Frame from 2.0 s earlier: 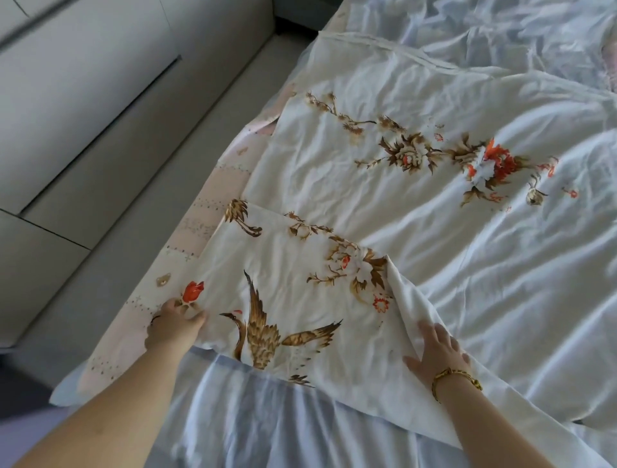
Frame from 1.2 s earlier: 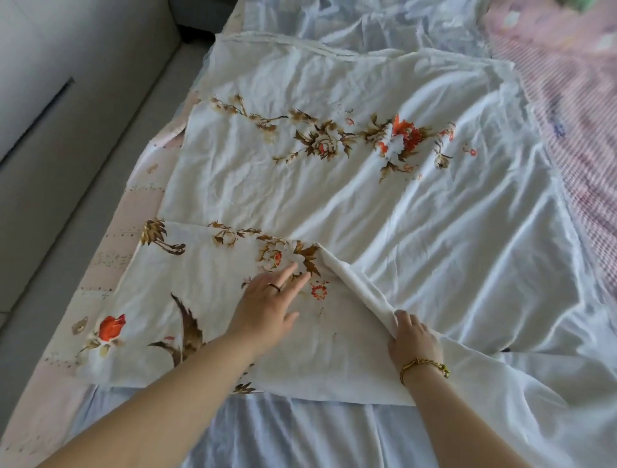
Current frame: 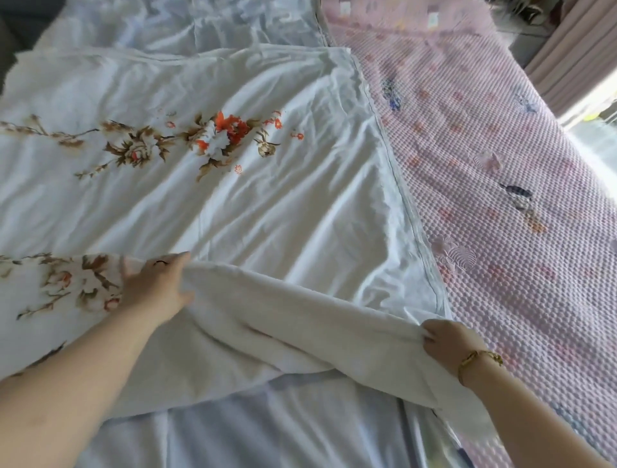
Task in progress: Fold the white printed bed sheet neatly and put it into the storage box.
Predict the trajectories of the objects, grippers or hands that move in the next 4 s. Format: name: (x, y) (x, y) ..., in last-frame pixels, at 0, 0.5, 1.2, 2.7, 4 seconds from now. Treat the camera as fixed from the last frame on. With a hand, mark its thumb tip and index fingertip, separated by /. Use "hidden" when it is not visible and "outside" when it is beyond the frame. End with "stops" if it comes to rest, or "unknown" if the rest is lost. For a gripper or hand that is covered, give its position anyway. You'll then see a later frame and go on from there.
white floral printed bed sheet: (198, 212) (249, 213) (275, 201) (329, 199) (248, 211)
left hand: (193, 282)/(188, 249) (385, 290)/(374, 293) (345, 249)/(334, 222) (359, 199)/(345, 204) (228, 212)/(208, 214)
right hand: (428, 331)/(427, 342) (406, 286)/(403, 286) (424, 282)/(431, 272) (474, 273)/(483, 293) (325, 256)/(335, 231)

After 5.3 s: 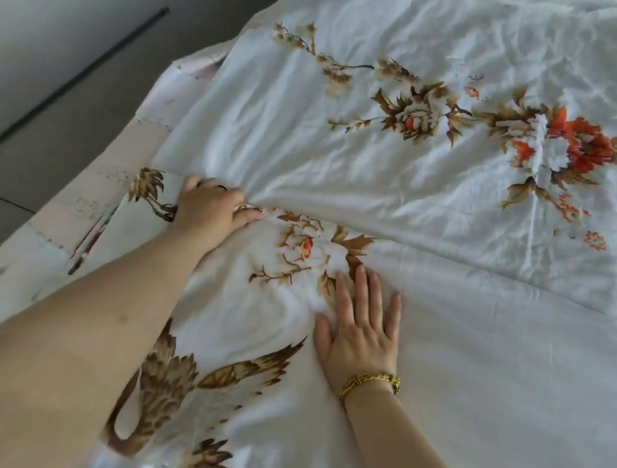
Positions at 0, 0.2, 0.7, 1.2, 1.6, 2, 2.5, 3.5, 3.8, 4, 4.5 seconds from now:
white floral printed bed sheet: (424, 232) (411, 227) (422, 237) (502, 285) (530, 339) (551, 374) outside hidden hidden hidden (514, 283)
left hand: (266, 209)/(240, 202) (255, 201)/(223, 195) (105, 275)/(76, 245) (79, 396)/(112, 387) (33, 367)/(78, 356) outside/(34, 349) outside unknown
right hand: (322, 311)/(342, 278) (321, 308)/(343, 268) (322, 309)/(343, 262) outside outside outside unknown

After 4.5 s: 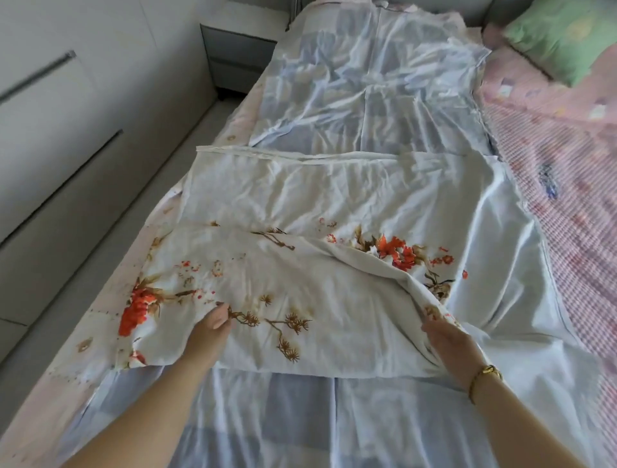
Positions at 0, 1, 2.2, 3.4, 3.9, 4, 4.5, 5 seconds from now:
white floral printed bed sheet: (352, 265) (472, 295) (570, 327) (489, 310) (479, 300) (481, 300) (456, 304) (419, 302)
left hand: (230, 314)/(228, 296) (595, 416)/(571, 396) outside (512, 305)/(480, 289) (495, 299)/(468, 283) (495, 299)/(469, 283) (484, 302)/(467, 288) (383, 287)/(363, 272)
right hand: (427, 333)/(422, 317) outside/(601, 364) outside outside/(613, 308) (581, 247)/(576, 250) (599, 252)/(598, 245) (513, 321)/(515, 311) (519, 295)/(519, 291)

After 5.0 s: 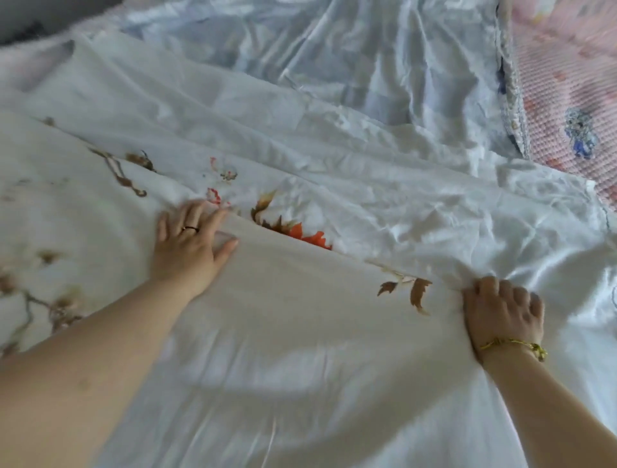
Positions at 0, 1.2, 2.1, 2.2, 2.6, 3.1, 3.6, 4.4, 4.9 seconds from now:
white floral printed bed sheet: (299, 270) (55, 159) (81, 125) (75, 138) (114, 141) (49, 119) outside (65, 258) (146, 273)
left hand: (239, 235)/(220, 209) outside outside (5, 128)/(8, 125) outside/(6, 123) outside/(3, 113) outside outside (26, 341)/(103, 288)
right hand: (475, 287)/(480, 282) (110, 189)/(178, 174) (77, 138)/(90, 150) (72, 108)/(87, 117) (156, 72)/(181, 62) (17, 5)/(27, 13) outside (39, 427)/(42, 377) (180, 379)/(180, 335)

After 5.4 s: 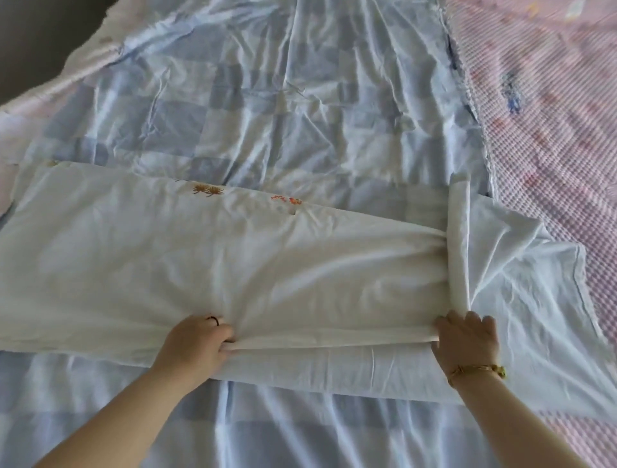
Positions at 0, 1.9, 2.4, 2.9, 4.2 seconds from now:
white floral printed bed sheet: (299, 290) (471, 307) (522, 313) (535, 311) (462, 308)
left hand: (223, 371)/(220, 365) (527, 311)/(523, 269) outside/(590, 389) outside (469, 380)/(438, 340)
right hand: (432, 324)/(428, 312) outside outside outside outside

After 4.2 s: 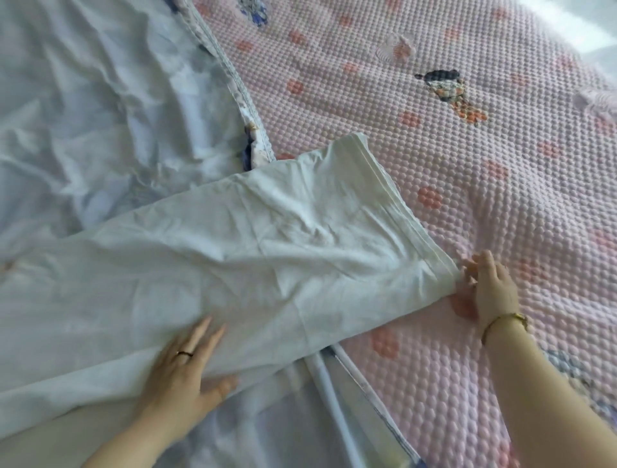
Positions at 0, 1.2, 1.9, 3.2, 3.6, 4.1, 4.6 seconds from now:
white floral printed bed sheet: (212, 280) (111, 328) (31, 372) outside outside outside (67, 366)
left hand: (236, 357)/(223, 321) (56, 422)/(47, 378) outside outside outside outside outside
right hand: (471, 249)/(454, 257) (224, 411)/(194, 348) outside/(125, 376) outside outside outside (45, 297)/(60, 277)

